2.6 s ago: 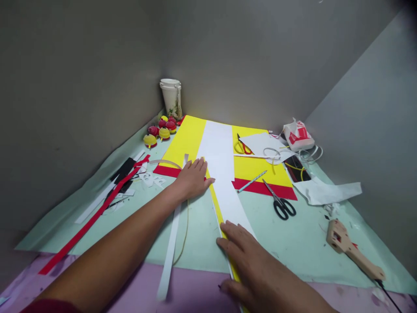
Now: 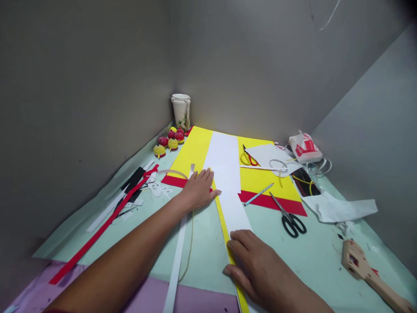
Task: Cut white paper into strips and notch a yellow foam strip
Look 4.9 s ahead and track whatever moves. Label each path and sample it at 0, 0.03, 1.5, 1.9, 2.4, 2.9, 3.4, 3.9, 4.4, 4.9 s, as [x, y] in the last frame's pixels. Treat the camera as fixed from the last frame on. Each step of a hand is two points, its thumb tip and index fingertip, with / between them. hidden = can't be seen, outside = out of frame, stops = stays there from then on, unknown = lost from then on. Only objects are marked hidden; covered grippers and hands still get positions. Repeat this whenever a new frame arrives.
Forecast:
light blue pencil: [259, 194] [259, 194] [270, 169] [237, 169] [233, 171] [231, 171] [230, 172] [232, 175] [232, 176] [232, 180]
long white paper sheet: [238, 225] [239, 225] [243, 235] [241, 230] [241, 230] [240, 230] [241, 231] [241, 232] [242, 233] [244, 235]
right hand: [230, 266]/[228, 259] [230, 266]/[228, 259] [266, 165]/[272, 168] [230, 164]/[228, 167] [226, 167]/[224, 171] [225, 168]/[222, 171] [225, 168]/[223, 172] [226, 172]/[223, 176] [226, 174]/[223, 178] [226, 178]/[224, 182]

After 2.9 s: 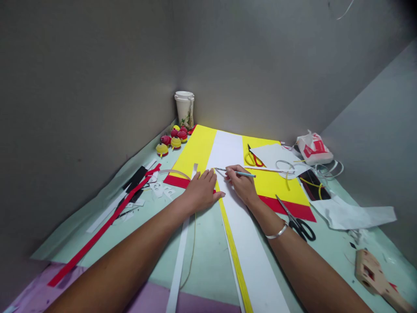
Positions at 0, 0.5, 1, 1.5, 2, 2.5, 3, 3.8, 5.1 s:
light blue pencil: [235, 172] [235, 173] [237, 176] [237, 178] [237, 181] [238, 185] [241, 190] [246, 215] [235, 236]
long white paper sheet: [244, 235] [245, 236] [246, 236] [247, 238] [248, 240] [248, 241] [249, 241] [247, 244] [249, 239]
left hand: [225, 193]/[218, 175] [225, 193]/[217, 175] [225, 194]/[217, 175] [225, 193]/[217, 175] [225, 192]/[217, 177] [225, 193]/[217, 178] [225, 193]/[217, 177] [226, 194]/[218, 177] [224, 195]/[217, 185]
right hand: [229, 169]/[226, 172] [230, 169]/[227, 173] [231, 173]/[227, 177] [230, 176]/[227, 179] [231, 179]/[228, 184] [232, 183]/[228, 187] [235, 187]/[231, 193] [238, 213]/[234, 206] [232, 232]/[224, 230]

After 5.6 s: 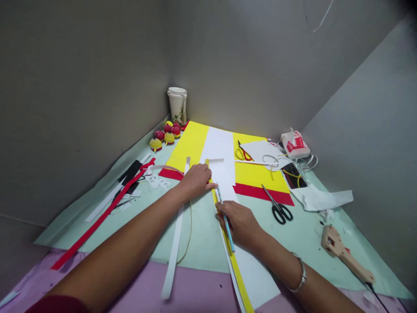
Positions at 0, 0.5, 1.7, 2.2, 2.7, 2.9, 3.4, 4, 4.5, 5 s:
light blue pencil: [225, 218] [226, 217] [236, 186] [234, 186] [234, 189] [236, 192] [242, 197] [243, 229] [233, 243] [234, 243]
left hand: [216, 185]/[209, 180] [218, 192]/[210, 181] [220, 198]/[211, 182] [221, 198]/[211, 182] [220, 198]/[211, 182] [221, 197]/[211, 182] [220, 198]/[210, 182] [220, 200]/[210, 182] [220, 199]/[211, 181] [221, 198]/[214, 188]
right hand: [223, 216]/[215, 213] [225, 218]/[217, 211] [230, 183]/[224, 183] [227, 184]/[221, 184] [227, 186]/[222, 188] [229, 188]/[223, 191] [233, 193]/[228, 199] [237, 222]/[232, 216] [228, 242]/[222, 239] [228, 243]/[221, 237]

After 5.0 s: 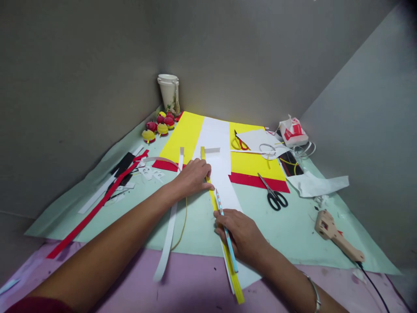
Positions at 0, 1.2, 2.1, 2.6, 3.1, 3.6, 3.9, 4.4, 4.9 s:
light blue pencil: [226, 230] [223, 223] [224, 220] [224, 220] [224, 221] [224, 220] [230, 221] [231, 190] [231, 187]
yellow foam strip: [216, 210] [214, 206] [213, 200] stops
long white paper sheet: [229, 204] [228, 199] [226, 195] [226, 196] [226, 196] [226, 197] [226, 196] [224, 199] [224, 199]
left hand: [214, 188]/[208, 178] [212, 197]/[212, 191] [210, 193]/[210, 185] [213, 200]/[210, 184] [213, 201]/[210, 183] stops
right hand: [221, 230]/[214, 225] [220, 223]/[211, 217] [221, 221]/[213, 213] [220, 222]/[212, 214] [215, 227]/[212, 214] [216, 227]/[212, 215] [221, 223]/[216, 213] [224, 188]/[216, 184] [225, 184]/[218, 182]

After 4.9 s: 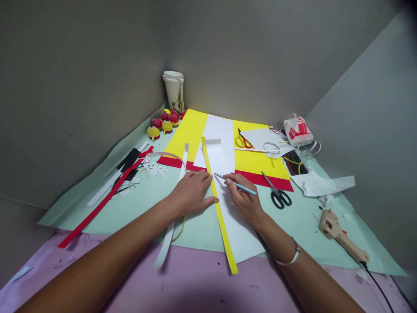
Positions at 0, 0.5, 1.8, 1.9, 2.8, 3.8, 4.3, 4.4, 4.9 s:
light blue pencil: [235, 183] [234, 184] [239, 200] [241, 202] [251, 225] [255, 266] [243, 268] stops
right hand: [229, 181]/[223, 179] [229, 181]/[221, 180] [233, 197]/[225, 199] [233, 199]/[225, 201] [241, 220]/[232, 220] [236, 284]/[238, 263] [236, 268]/[229, 267] [237, 268]/[229, 268] [236, 266]/[227, 264]

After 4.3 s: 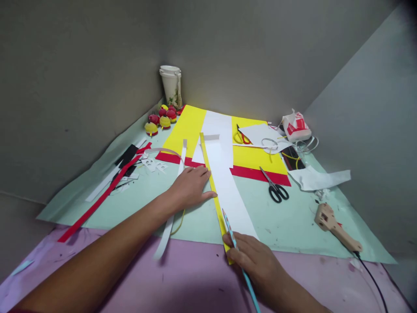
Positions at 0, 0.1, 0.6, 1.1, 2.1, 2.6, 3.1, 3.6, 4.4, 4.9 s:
light blue pencil: [240, 259] [240, 259] [240, 260] [235, 252] [236, 250] [236, 251] [237, 254] [238, 259] [260, 238] [245, 216]
left hand: [216, 194]/[212, 175] [216, 194]/[212, 175] [216, 193]/[213, 175] [214, 188]/[213, 171] [218, 204]/[216, 188] [218, 209]/[216, 187] [220, 217]/[216, 186] [224, 230]/[217, 186] stops
right hand: [234, 259]/[227, 258] [234, 259]/[227, 259] [234, 258]/[225, 255] [231, 245]/[220, 245] [232, 249]/[222, 248] [231, 251]/[223, 251] [231, 253]/[221, 251] [230, 260]/[222, 257] [256, 237]/[237, 220] [237, 210]/[227, 206]

